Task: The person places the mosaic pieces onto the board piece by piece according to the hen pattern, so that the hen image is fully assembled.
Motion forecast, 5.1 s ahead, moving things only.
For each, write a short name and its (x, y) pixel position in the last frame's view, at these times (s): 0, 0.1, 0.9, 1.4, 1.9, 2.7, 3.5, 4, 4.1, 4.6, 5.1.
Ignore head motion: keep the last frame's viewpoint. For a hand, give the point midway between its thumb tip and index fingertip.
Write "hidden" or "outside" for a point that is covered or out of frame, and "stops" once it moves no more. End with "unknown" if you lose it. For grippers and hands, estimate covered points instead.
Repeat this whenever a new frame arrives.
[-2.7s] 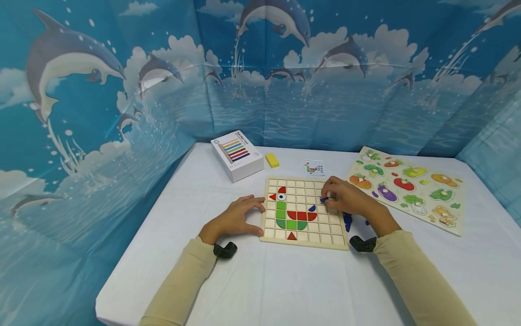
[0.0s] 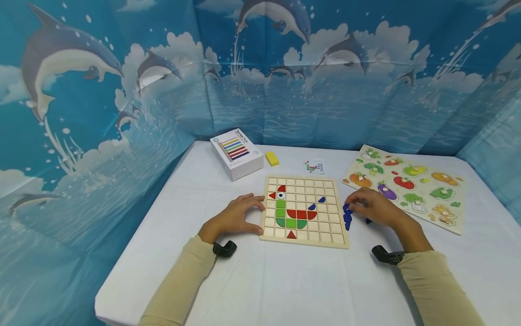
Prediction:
blue half-round mosaic piece: (346, 206) (346, 207) (349, 195) (350, 196) (345, 199) (322, 209) stops
right hand: (355, 206) (354, 206) (358, 198) (359, 198) (354, 201) (329, 209) (331, 209) (331, 208) (332, 206) (370, 214) (376, 215)

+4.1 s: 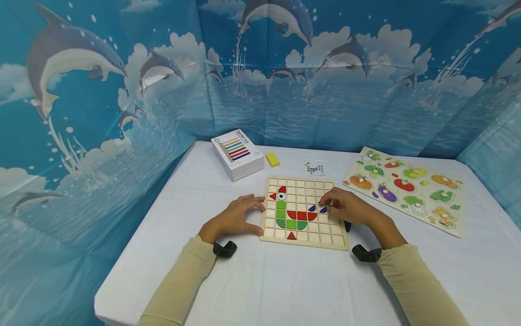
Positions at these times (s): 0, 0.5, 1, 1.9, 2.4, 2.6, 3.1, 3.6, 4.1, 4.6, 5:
blue half-round mosaic piece: (369, 222) (369, 222) (367, 220) (363, 217) (357, 214) (347, 213) (325, 218) stops
right hand: (332, 208) (370, 216) (377, 217) (371, 220) (364, 217) (355, 216) (333, 219) (332, 221) (336, 217) (356, 215) (360, 216)

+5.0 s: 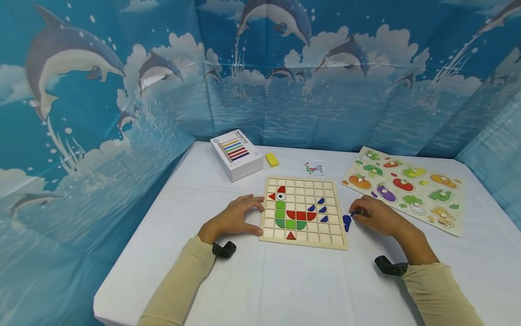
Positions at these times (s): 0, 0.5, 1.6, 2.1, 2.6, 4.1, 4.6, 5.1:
blue half-round mosaic piece: (353, 214) (356, 216) (351, 213) (338, 200) (330, 199) stops
blue half-round mosaic piece: (345, 218) (345, 218) (345, 218) (345, 218) (345, 218) (346, 218) (358, 212) (357, 207)
right hand: (359, 216) (363, 217) (360, 215) (347, 205) (340, 203) (356, 217) (367, 211) (367, 211)

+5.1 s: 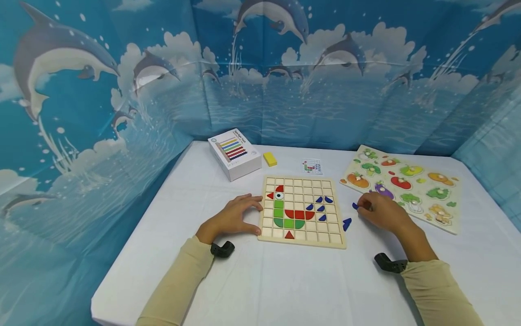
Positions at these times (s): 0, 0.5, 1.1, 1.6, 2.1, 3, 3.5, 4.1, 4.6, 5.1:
blue half-round mosaic piece: (355, 206) (355, 206) (343, 206) (332, 206) stops
blue half-round mosaic piece: (348, 220) (348, 220) (348, 220) (348, 220) (348, 220) (348, 220) (349, 221) (348, 220) (347, 218) (336, 214)
right hand: (365, 210) (364, 212) (354, 210) (343, 210) (341, 211) (350, 212) (360, 223) (358, 222) (358, 221) (347, 217)

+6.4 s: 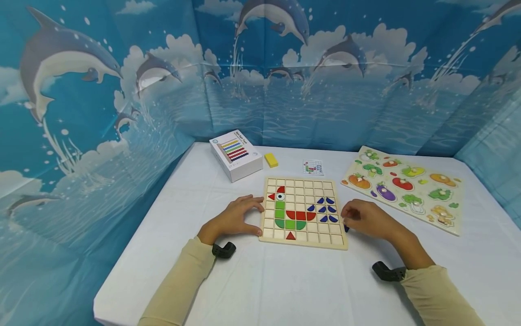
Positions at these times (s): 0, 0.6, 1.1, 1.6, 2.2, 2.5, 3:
blue half-round mosaic piece: (347, 228) (352, 229) (354, 225) (359, 220) (358, 221) (359, 220) (351, 214)
right hand: (351, 220) (362, 228) (362, 227) (367, 227) (369, 227) (368, 226) (362, 220)

